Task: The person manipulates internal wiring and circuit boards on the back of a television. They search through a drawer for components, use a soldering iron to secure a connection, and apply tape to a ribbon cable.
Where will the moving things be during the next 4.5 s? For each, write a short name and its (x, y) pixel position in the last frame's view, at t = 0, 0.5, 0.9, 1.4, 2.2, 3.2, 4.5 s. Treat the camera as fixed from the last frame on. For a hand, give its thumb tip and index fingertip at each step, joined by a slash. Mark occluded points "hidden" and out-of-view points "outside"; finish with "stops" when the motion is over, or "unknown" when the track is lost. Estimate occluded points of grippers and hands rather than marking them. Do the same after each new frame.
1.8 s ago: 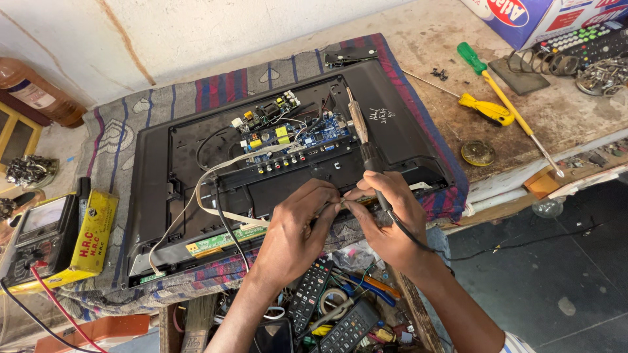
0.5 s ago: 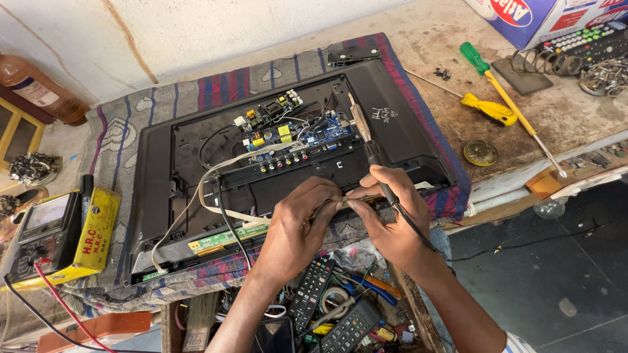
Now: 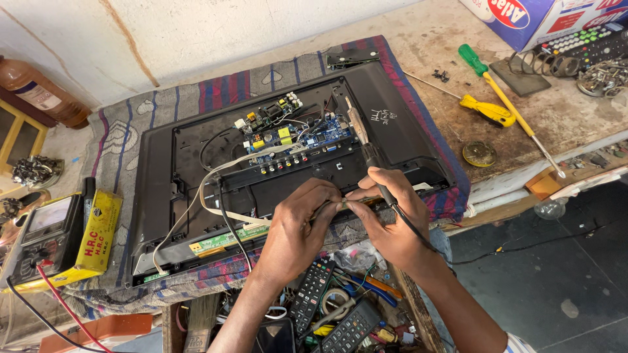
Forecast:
soldering iron with black handle: (371, 157) (367, 155) (374, 156) (470, 219) (429, 196) (425, 194) (420, 192)
right hand: (353, 203)/(372, 169) (351, 204)/(369, 169) (366, 208)/(385, 179) (547, 231)/(528, 225) (501, 187)/(481, 188) (494, 185)/(479, 188) (491, 180)/(473, 183)

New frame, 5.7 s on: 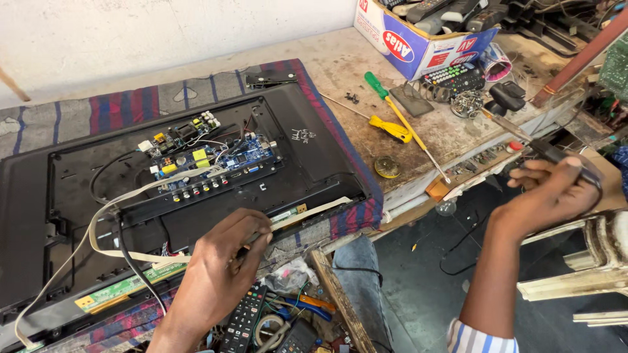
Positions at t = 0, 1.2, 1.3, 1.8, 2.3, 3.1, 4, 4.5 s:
soldering iron with black handle: (538, 146) (423, 102) (423, 102) (423, 102) (423, 102) hidden hidden hidden
beige ribbon cable: (273, 227) (279, 236) (280, 237) (280, 239) (279, 238) (247, 247) stops
roll of black tape with white core: (274, 325) (274, 325) (274, 325) (274, 325) (274, 325) (274, 325) (276, 322) (264, 347)
left hand: (268, 241)/(267, 232) (269, 248)/(268, 237) (269, 248)/(268, 237) (274, 247)/(271, 240) (269, 246)/(269, 238) (250, 251)/(239, 249) (238, 343)/(260, 333) outside/(241, 352)
right hand: (573, 159)/(548, 162) (301, 238)/(295, 218) (291, 243)/(286, 226) (290, 242)/(287, 234) (291, 240)/(288, 231) (301, 229)/(302, 229) (303, 253)/(292, 237) (280, 304)/(266, 295)

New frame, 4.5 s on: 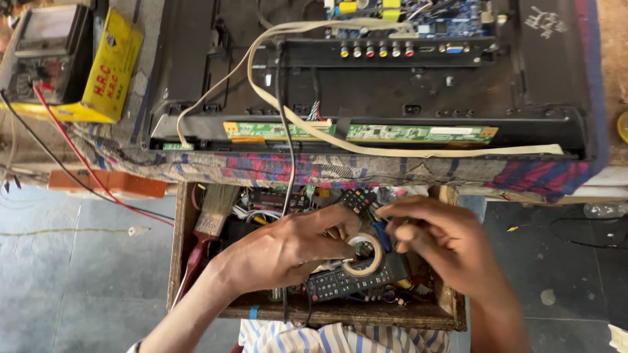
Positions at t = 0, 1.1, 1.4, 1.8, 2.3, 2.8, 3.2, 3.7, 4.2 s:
beige ribbon cable: (402, 153) (402, 153) (402, 153) (402, 153) (402, 153) (402, 153) (402, 153) (402, 153) (434, 153)
roll of black tape with white core: (362, 255) (385, 248) (378, 235) (350, 226) (357, 242) (355, 253) (360, 269) (359, 259) (359, 249)
piece of black tape: hidden hidden hidden (405, 224) hidden hidden hidden (495, 189) (484, 166)
left hand: (316, 258)/(351, 256) (406, 293)/(385, 260) (403, 257)/(389, 243) (381, 230)/(370, 209) (376, 233)/(372, 224) (381, 255)/(379, 247) (379, 252)/(380, 250) (383, 257)/(389, 216) (420, 170)/(414, 149)
right hand: (404, 231)/(392, 212) (425, 241)/(422, 232) (446, 230)/(445, 221) (432, 216)/(432, 217) (391, 247)/(406, 212) (388, 269)/(399, 260) (391, 279)/(405, 266) (489, 207)/(495, 185) (481, 175)/(493, 149)

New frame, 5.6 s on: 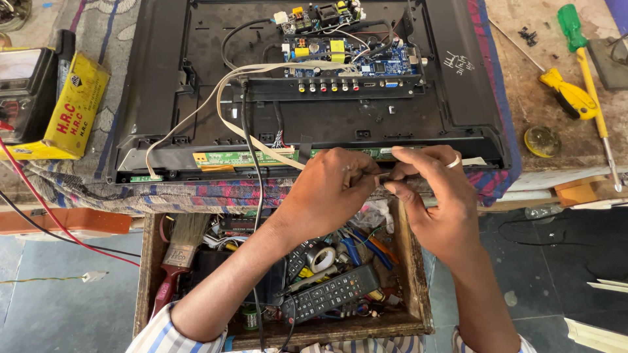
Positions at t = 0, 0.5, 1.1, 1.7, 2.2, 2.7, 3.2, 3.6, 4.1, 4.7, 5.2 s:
beige ribbon cable: (379, 176) (381, 173) (385, 174) (387, 172) (388, 174) (387, 172) (391, 174) (393, 174) (391, 175) (386, 172) (384, 171)
right hand: (390, 184)/(398, 149) (386, 179)/(400, 163) (388, 179)/(406, 162) (390, 182)/(414, 169) (388, 180)/(417, 168) (389, 178)/(391, 171) (398, 182)/(399, 168) (391, 191)/(397, 183) (392, 183)/(398, 178) (389, 178)/(395, 170) (390, 184)/(389, 175)

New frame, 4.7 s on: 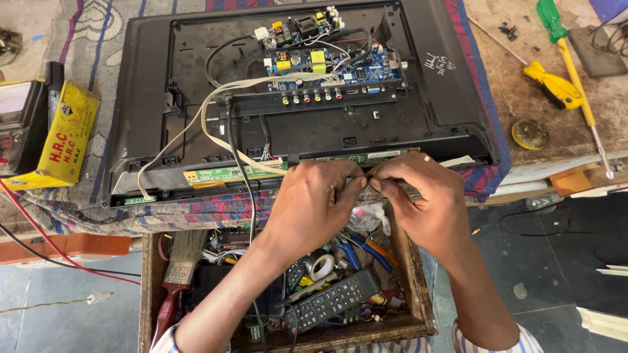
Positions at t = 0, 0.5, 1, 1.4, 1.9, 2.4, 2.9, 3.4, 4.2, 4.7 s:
beige ribbon cable: (367, 176) (365, 177) (353, 174) (348, 172) (361, 172) (360, 166) (356, 174) (348, 172) (317, 178) (263, 184)
piece of black tape: (367, 176) (365, 176) (353, 174) (352, 173) (365, 171) (361, 165) (362, 171) (359, 169) hidden hidden
left hand: (359, 181)/(356, 183) (357, 188)/(350, 185) (337, 179)/(331, 176) (330, 174)/(323, 177) (329, 176)/(319, 179) (328, 172)/(318, 184) (324, 179)/(316, 189) (321, 183)/(316, 190) (234, 175)/(215, 154) (238, 184)/(211, 153)
right hand: (374, 181)/(379, 173) (376, 187)/(373, 178) (375, 172)/(374, 171) (394, 169)/(381, 159) (421, 158)/(414, 148) (428, 158)/(419, 154) (406, 174)/(394, 167) (382, 183)/(373, 169) (360, 190)/(344, 179) (306, 210)/(286, 189)

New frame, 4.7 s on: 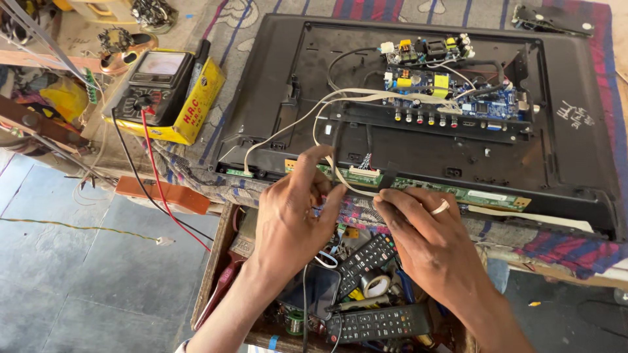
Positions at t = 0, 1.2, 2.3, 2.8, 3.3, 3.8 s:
beige ribbon cable: (365, 193) (364, 176) (409, 202) stops
black power cord: (306, 284) (306, 284) (306, 284) (306, 284) (306, 284) (332, 240)
left hand: (341, 187)/(327, 154) (328, 109)/(334, 93) (241, 169)/(228, 127) (243, 183)/(215, 139) (294, 305)/(285, 302) (309, 336)/outside
right hand: (390, 229)/(378, 203) (385, 227)/(375, 201) (471, 246)/(467, 231) (509, 271)/(510, 261) (455, 292)/(453, 276) outside

